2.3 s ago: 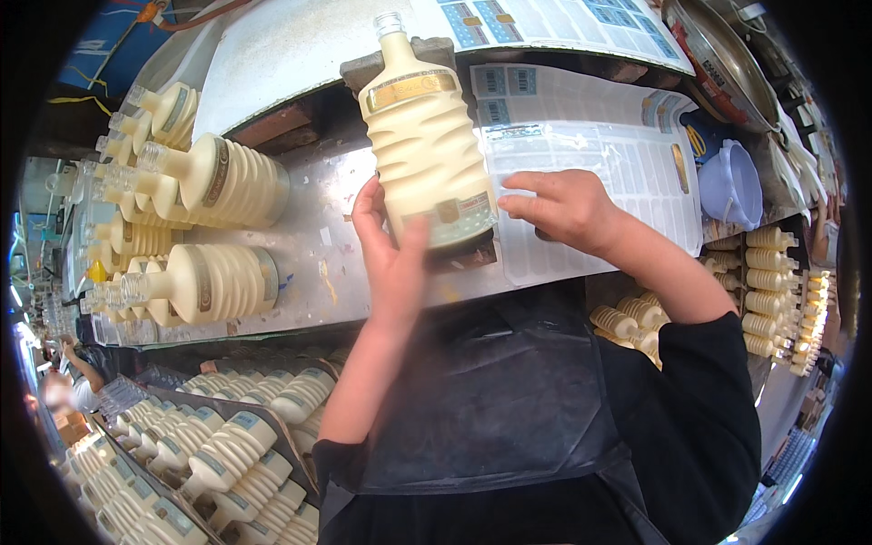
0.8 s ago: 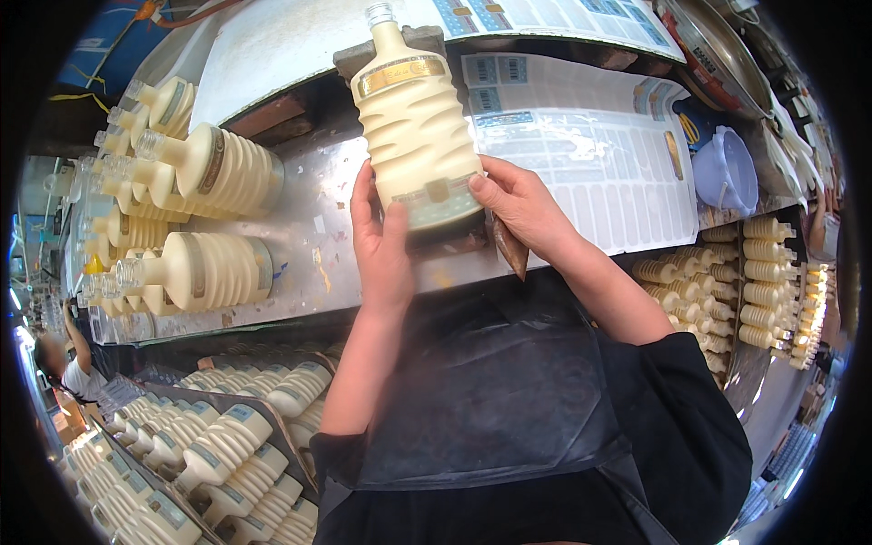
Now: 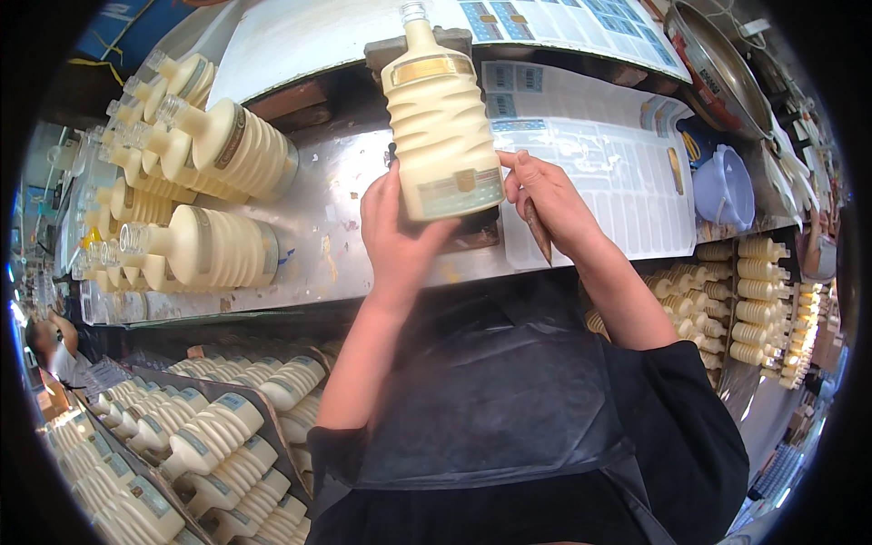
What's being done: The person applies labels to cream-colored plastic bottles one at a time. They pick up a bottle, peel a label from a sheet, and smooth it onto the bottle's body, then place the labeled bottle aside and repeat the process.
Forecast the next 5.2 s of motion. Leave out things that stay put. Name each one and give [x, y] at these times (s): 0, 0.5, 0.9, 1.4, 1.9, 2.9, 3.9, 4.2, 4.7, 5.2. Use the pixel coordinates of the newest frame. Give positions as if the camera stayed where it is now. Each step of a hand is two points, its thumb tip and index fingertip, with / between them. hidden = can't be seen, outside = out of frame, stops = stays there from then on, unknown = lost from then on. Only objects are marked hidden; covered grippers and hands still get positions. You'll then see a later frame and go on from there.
flat brown scraper: [538, 230] [538, 226] [523, 241] [522, 241] [524, 244] [514, 239] [495, 176] [514, 174] [464, 254] [485, 192]
left hand: [455, 222]/[398, 163] [460, 219]/[402, 162] [423, 195]/[402, 167] [432, 203]/[394, 166] [435, 222]/[387, 168] [439, 203]/[391, 165] [422, 187]/[386, 161] [405, 190]/[392, 164] [452, 210]/[411, 162] [466, 207]/[428, 159]
right hand: [519, 151]/[488, 160] [512, 156]/[489, 165] [480, 182]/[480, 160] [489, 174]/[479, 167] [498, 175]/[482, 155] [482, 183]/[486, 163] [508, 181]/[514, 147] [520, 176]/[527, 143] [482, 255]/[472, 246] [499, 234]/[490, 214]

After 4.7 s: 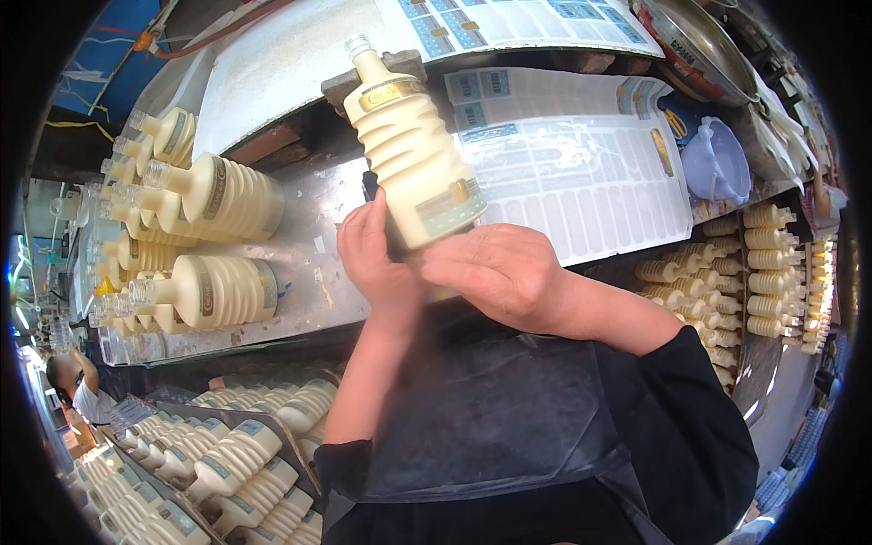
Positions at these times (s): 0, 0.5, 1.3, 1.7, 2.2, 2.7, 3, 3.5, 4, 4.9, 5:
flat brown scraper: [433, 277] [444, 216] [467, 223] [476, 226] [493, 215] [489, 216] [468, 211] [450, 252] [421, 247] [491, 210] [489, 191]
left hand: [430, 230]/[381, 191] [442, 226]/[395, 186] [438, 230]/[392, 191] [439, 236]/[387, 192] [386, 213]/[366, 191] [379, 213]/[365, 187] [409, 222]/[367, 194] [406, 238]/[369, 197] [427, 232]/[380, 193] [425, 238]/[374, 202] [419, 238]/[374, 204]
right hand: [454, 275]/[438, 270] [465, 253]/[450, 237] [441, 269]/[430, 258] [481, 208]/[487, 183] [497, 195]/[499, 180] [496, 199]/[500, 184] [476, 198]/[476, 173] [467, 255]/[463, 252] [452, 269]/[421, 252] [497, 193]/[504, 184] [498, 195]/[501, 178]

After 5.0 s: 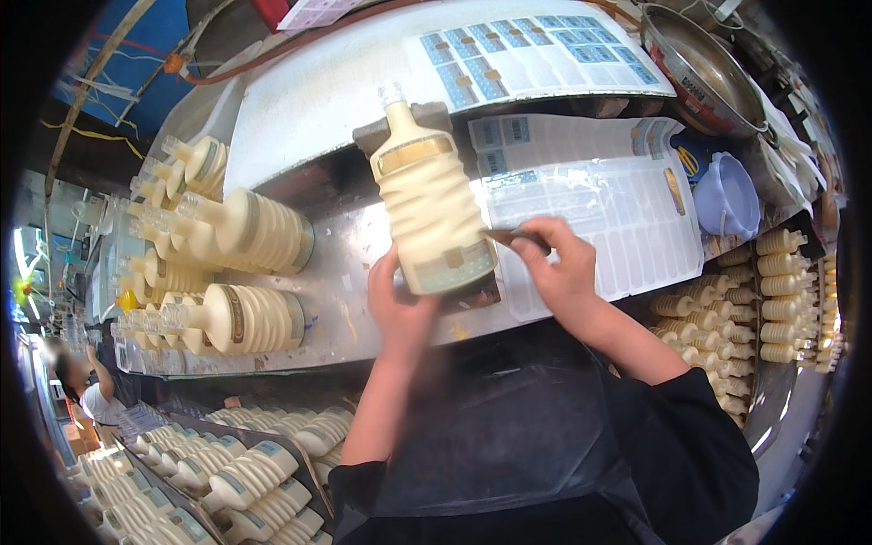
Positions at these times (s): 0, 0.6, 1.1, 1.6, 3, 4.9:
flat brown scraper: [510, 238] [483, 275] [559, 253] [582, 328] [552, 226] [510, 202]
narrow blue dotted label: [512, 180] [512, 180] [514, 182] [556, 240] [461, 182] [418, 158]
left hand: [443, 280]/[401, 246] [435, 270]/[396, 231] [433, 277]/[443, 241] [437, 276]/[441, 242] [455, 199]/[449, 195] [383, 169]/[378, 152]
right hand: [518, 242]/[522, 226] [486, 279]/[473, 261] [545, 210]/[535, 180] [577, 290]/[570, 252] [478, 203]/[476, 189] [458, 147]/[462, 138]

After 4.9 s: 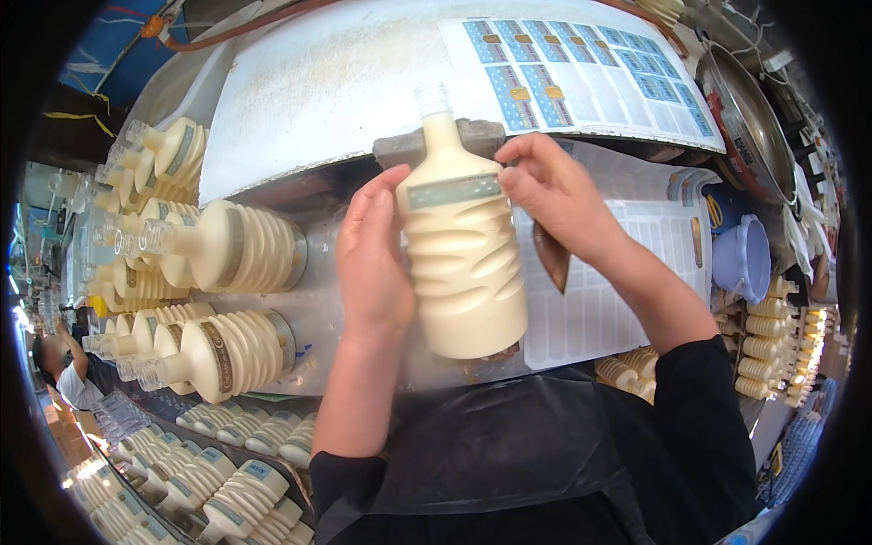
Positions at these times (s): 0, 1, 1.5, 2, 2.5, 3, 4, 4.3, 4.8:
flat brown scraper: [550, 255] [538, 253] [542, 259] [533, 265] [544, 256] [530, 289] [537, 265] [537, 265] [486, 188]
narrow blue dotted label: [454, 192] [452, 197] [454, 196] [447, 199] [448, 196] [434, 201] [454, 197] [453, 197] [436, 200]
left hand: [404, 197]/[397, 170] [415, 199]/[406, 175] [395, 209]/[399, 176] [399, 203]/[392, 177] [401, 216]/[382, 177] [400, 224]/[389, 179] [408, 199]/[403, 179] [407, 199]/[402, 180] [419, 196]/[406, 175]
right hand: [501, 180]/[502, 164] [480, 180]/[494, 167] [500, 169]/[481, 166] [484, 177]/[476, 169] [501, 171]/[474, 163] [499, 192]/[476, 166] [489, 179]/[486, 165] [492, 176]/[485, 166] [503, 180]/[501, 143]

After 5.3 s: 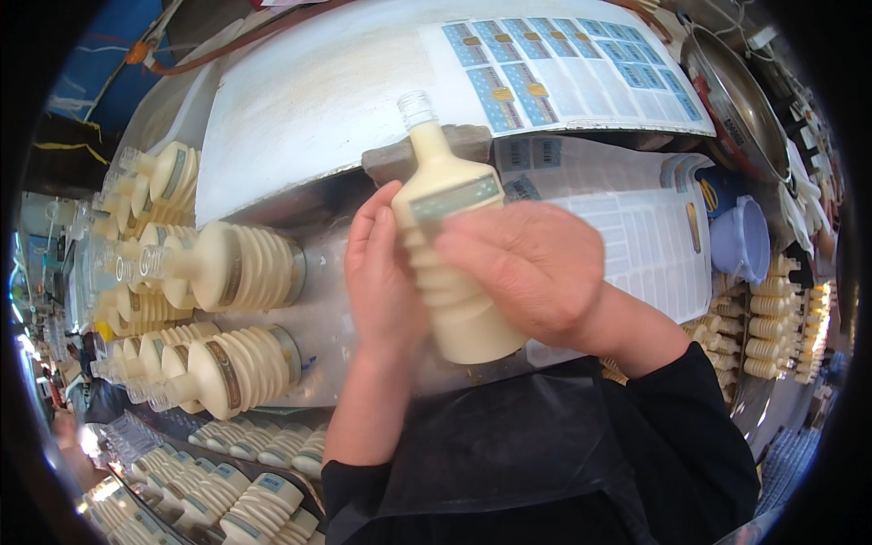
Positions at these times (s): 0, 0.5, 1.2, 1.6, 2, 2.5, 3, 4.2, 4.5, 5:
flat brown scraper: [487, 192] [500, 191] [517, 266] [525, 260] [528, 252] [519, 267] [515, 263] [522, 262] [519, 264] [517, 279]
narrow blue dotted label: [455, 198] [453, 198] [448, 202] [446, 202] [452, 203] [438, 208] [438, 208] [452, 203] stops
left hand: [383, 210]/[398, 186] [352, 209]/[401, 182] [414, 196]/[409, 186] [406, 199]/[406, 184] [435, 192]/[403, 174] [451, 197]/[400, 171] [445, 195]/[398, 173] [429, 199]/[430, 181] stops
right hand: [473, 264]/[449, 241] [510, 165]/[494, 166] [456, 201]/[483, 173] [468, 183]/[478, 172] [474, 173]/[461, 187] [463, 187]/[453, 187] [460, 178]/[449, 186] [488, 193]/[486, 187] [488, 192]/[487, 188] [492, 201]/[491, 192]

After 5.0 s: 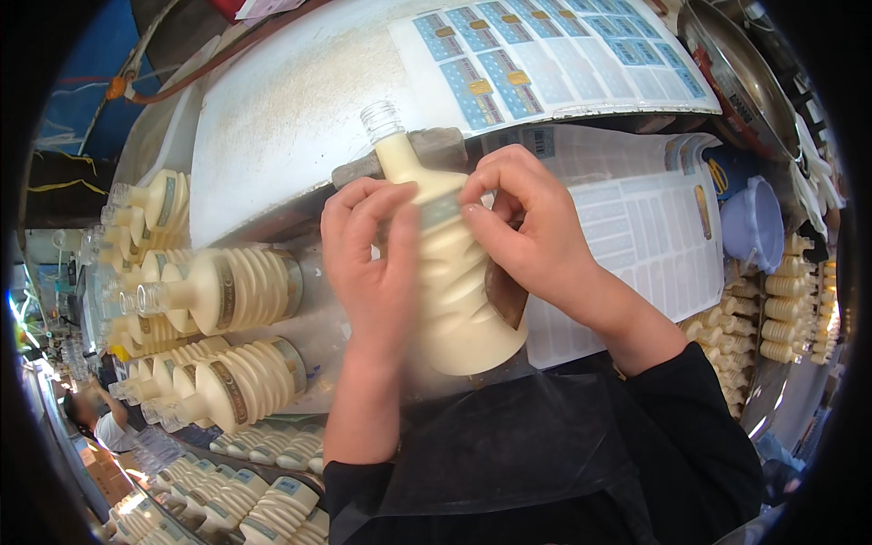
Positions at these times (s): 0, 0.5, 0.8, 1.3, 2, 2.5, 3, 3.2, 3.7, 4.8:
flat brown scraper: [505, 287] [507, 281] [507, 280] [509, 288] [515, 288] [506, 285] [497, 279] [517, 271] [509, 275] [520, 178]
left hand: [409, 211]/[408, 193] [412, 211]/[409, 192] [412, 210]/[409, 191] [413, 211]/[410, 192] [415, 211]/[410, 191] [435, 216]/[414, 185] [407, 214]/[401, 183] [412, 216]/[386, 181] [419, 209]/[379, 180] [356, 219]/[396, 200]
right hand: [474, 206]/[472, 196] [476, 205]/[469, 191] [475, 207]/[470, 194] [481, 220]/[469, 194] [464, 199]/[470, 158] [467, 196]/[478, 153] [450, 198]/[466, 177] [459, 187]/[460, 174] [454, 189]/[458, 181] [539, 158]/[532, 135]

